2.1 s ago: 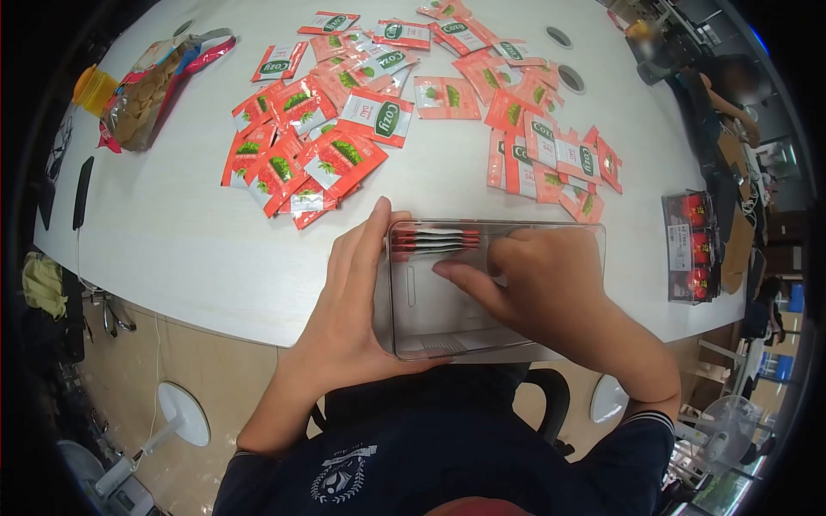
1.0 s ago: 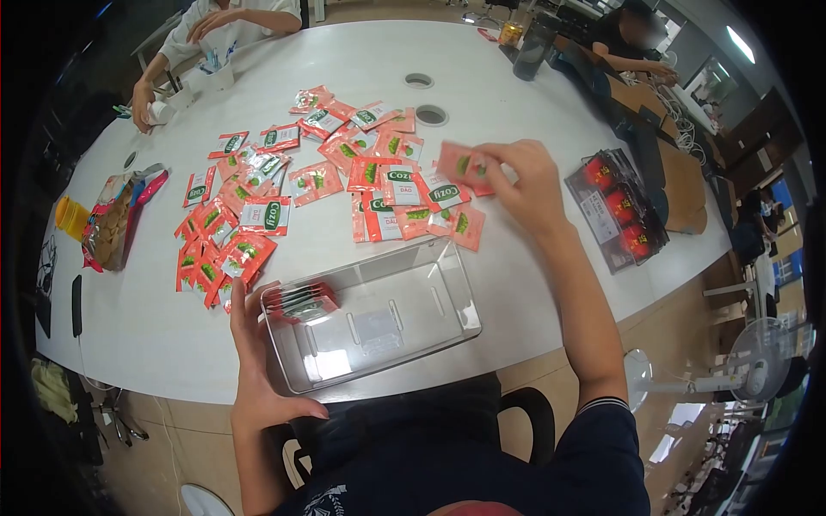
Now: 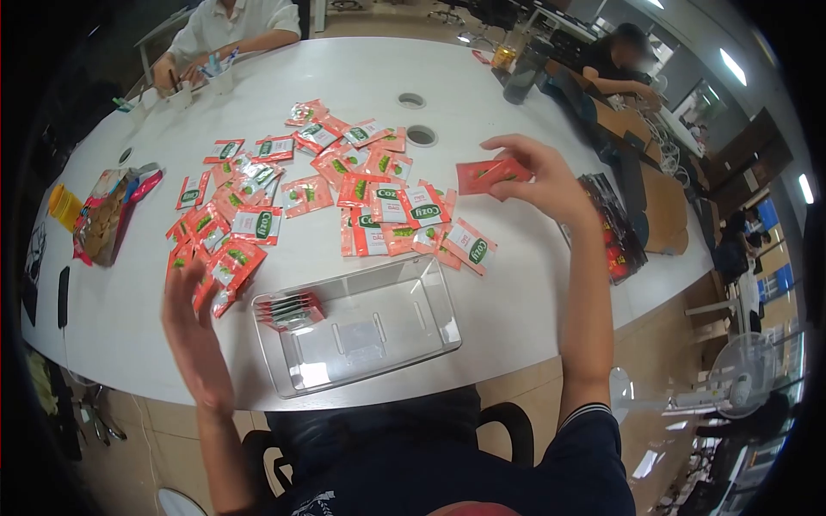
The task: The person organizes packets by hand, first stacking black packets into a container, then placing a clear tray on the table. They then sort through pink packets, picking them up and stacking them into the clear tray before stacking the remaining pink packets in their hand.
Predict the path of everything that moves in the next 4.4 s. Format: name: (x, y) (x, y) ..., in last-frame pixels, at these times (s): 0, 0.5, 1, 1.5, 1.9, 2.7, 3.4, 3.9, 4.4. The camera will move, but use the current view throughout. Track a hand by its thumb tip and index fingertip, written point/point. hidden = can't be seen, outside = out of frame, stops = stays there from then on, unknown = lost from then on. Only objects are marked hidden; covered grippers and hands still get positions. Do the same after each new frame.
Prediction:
red strawberry tea packet: (492, 175) (421, 148) (375, 230) (340, 204) (333, 257) (297, 335) (292, 320) stops
red strawberry tea packet: (235, 264) (328, 194) (351, 216) (328, 215) (340, 255) (307, 334) (300, 320) (293, 323) (293, 327)
left hand: (214, 387)/(164, 265) (320, 234)/(330, 202) (343, 266)/(304, 189) (323, 261)/(300, 197) (309, 297)/(345, 240) (273, 374)/(227, 267) (276, 342)/(265, 290) (281, 339)/(270, 283) (280, 338)/(273, 292)
right hand: (496, 197)/(483, 152) (407, 181)/(399, 107) (385, 214)/(330, 185) (353, 232)/(346, 209) (378, 258)/(295, 190) (313, 334)/(309, 326) (313, 328)/(264, 272) (306, 328)/(265, 266) (421, 213)/(402, 187)

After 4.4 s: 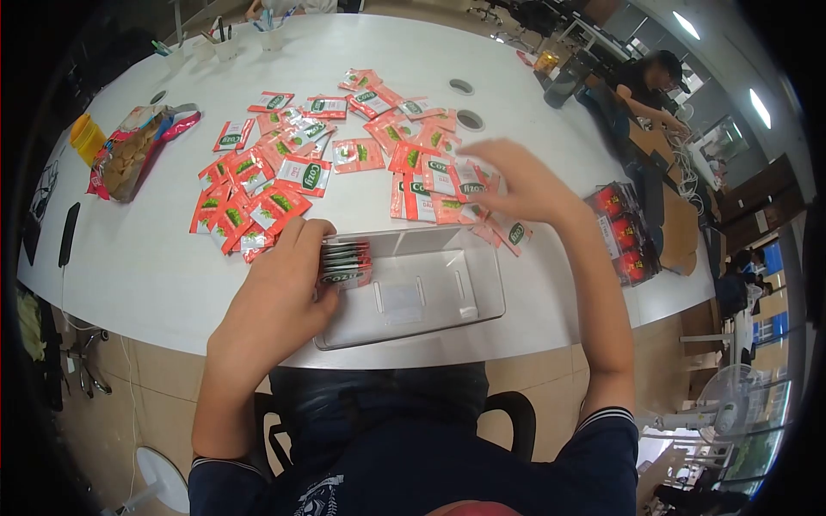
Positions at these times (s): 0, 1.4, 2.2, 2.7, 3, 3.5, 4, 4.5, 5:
red Cozy tea packet: (470, 181) (345, 266) (341, 270) (345, 279) (345, 279) (345, 279) (345, 279) hidden hidden
red strawberry tea packet: (409, 159) (409, 159) (409, 159) (409, 159) (409, 159) (404, 162) (421, 165) (366, 275) (334, 281)
left hand: (325, 287)/(328, 237) (326, 293)/(318, 250) (327, 289)/(324, 234) (311, 290)/(316, 245) (310, 295)/(317, 245) (319, 297)/(325, 240) (321, 297)/(324, 239) (326, 291)/(317, 237) (326, 299)/(323, 246)
right hand: (478, 187)/(463, 160) (359, 287)/(341, 236) (358, 282)/(341, 221) (364, 285)/(359, 203) (444, 152)/(436, 130) (424, 165)/(396, 153) (437, 171)/(417, 151) (385, 326)/(365, 301) (382, 307)/(352, 324)

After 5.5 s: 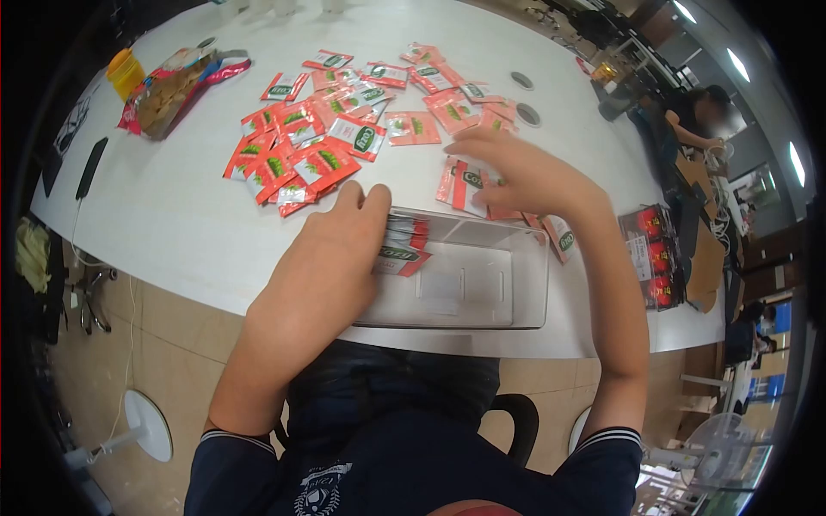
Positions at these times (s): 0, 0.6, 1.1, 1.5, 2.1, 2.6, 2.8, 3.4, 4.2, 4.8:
clear plastic tray: (454, 271) (454, 271) (454, 271) (454, 271) (454, 271) (454, 271) (454, 271) (447, 264) (439, 257) (448, 258)
red Cozy tea packet: (470, 188) (457, 188) (457, 169) (443, 160) (442, 151) (498, 158) (394, 257) (386, 274) (391, 251) (392, 247)
left hand: (354, 258)/(375, 210) (361, 264)/(374, 212) (376, 270)/(393, 194) (377, 262)/(397, 213) (387, 262)/(411, 184) (379, 302)/(362, 158) (393, 366)/(357, 183) unknown
right hand: (478, 188)/(459, 155) (480, 183)/(474, 153) (466, 196)/(474, 155) (461, 197)/(467, 154) (460, 173)/(438, 130) (513, 159)/(516, 136) (424, 281)/(444, 266) (410, 285)/(397, 217) (444, 276)/(459, 244) (425, 276)/(457, 271)

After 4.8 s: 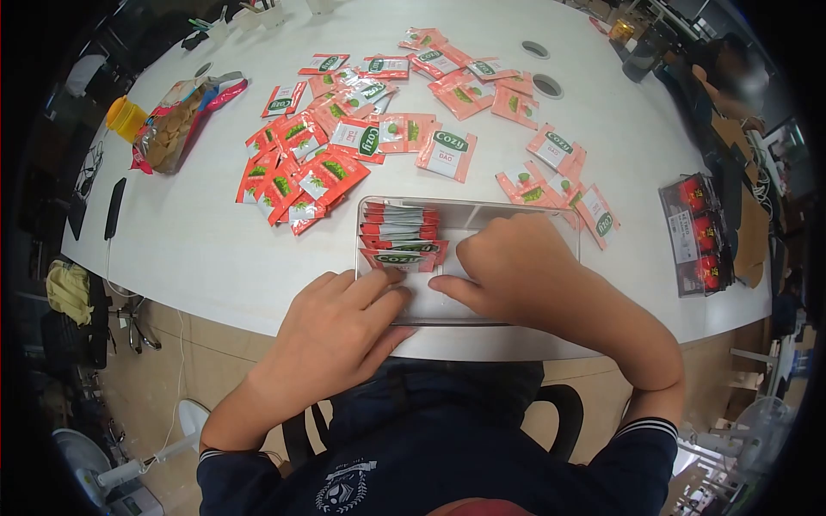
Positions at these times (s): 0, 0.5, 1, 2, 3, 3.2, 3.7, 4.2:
left hand: (406, 331)/(401, 299) (409, 334)/(406, 298) (410, 333)/(410, 293) (422, 335)/(403, 299) stops
right hand: (444, 284)/(480, 274) (435, 281)/(462, 266) (474, 241)/(500, 240) (545, 122)/(545, 156) (535, 132)/(537, 165) stops

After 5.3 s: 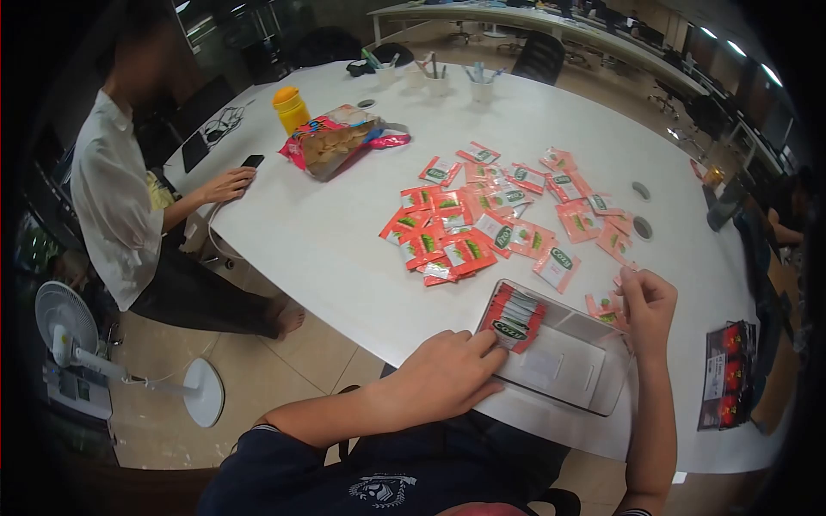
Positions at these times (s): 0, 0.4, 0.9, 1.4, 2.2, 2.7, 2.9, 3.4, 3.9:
right hand: (623, 270)/(620, 295) (622, 270)/(618, 292) (620, 269)/(616, 295) (596, 313)/(594, 300) (572, 333)/(555, 306) stops

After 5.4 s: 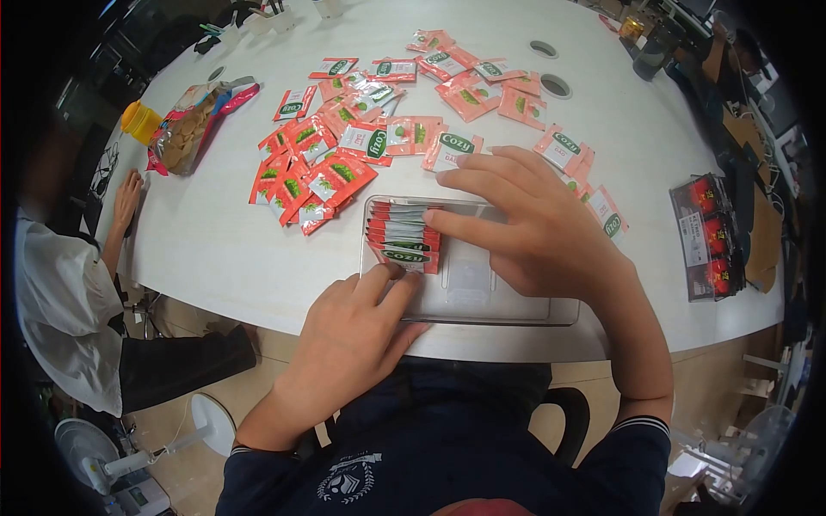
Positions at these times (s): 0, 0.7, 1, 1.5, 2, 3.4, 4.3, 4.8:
red Cozy tea packet: (365, 141) (365, 141) (365, 141) (365, 141) (365, 141) (357, 143) (452, 260) (430, 260)
left hand: (419, 325)/(412, 286) (414, 328)/(415, 282) (413, 328)/(415, 281) (418, 326)/(411, 287) (418, 326)/(411, 287) (436, 336)/(425, 295) (440, 338)/(429, 289) (442, 338)/(426, 303)
right hand: (488, 237)/(447, 219) (485, 235)/(448, 215) (484, 238)/(447, 225) (485, 232)/(445, 213) (484, 236)/(446, 219) (376, 153)/(343, 133) (477, 274)/(485, 256) (434, 274)/(490, 277)

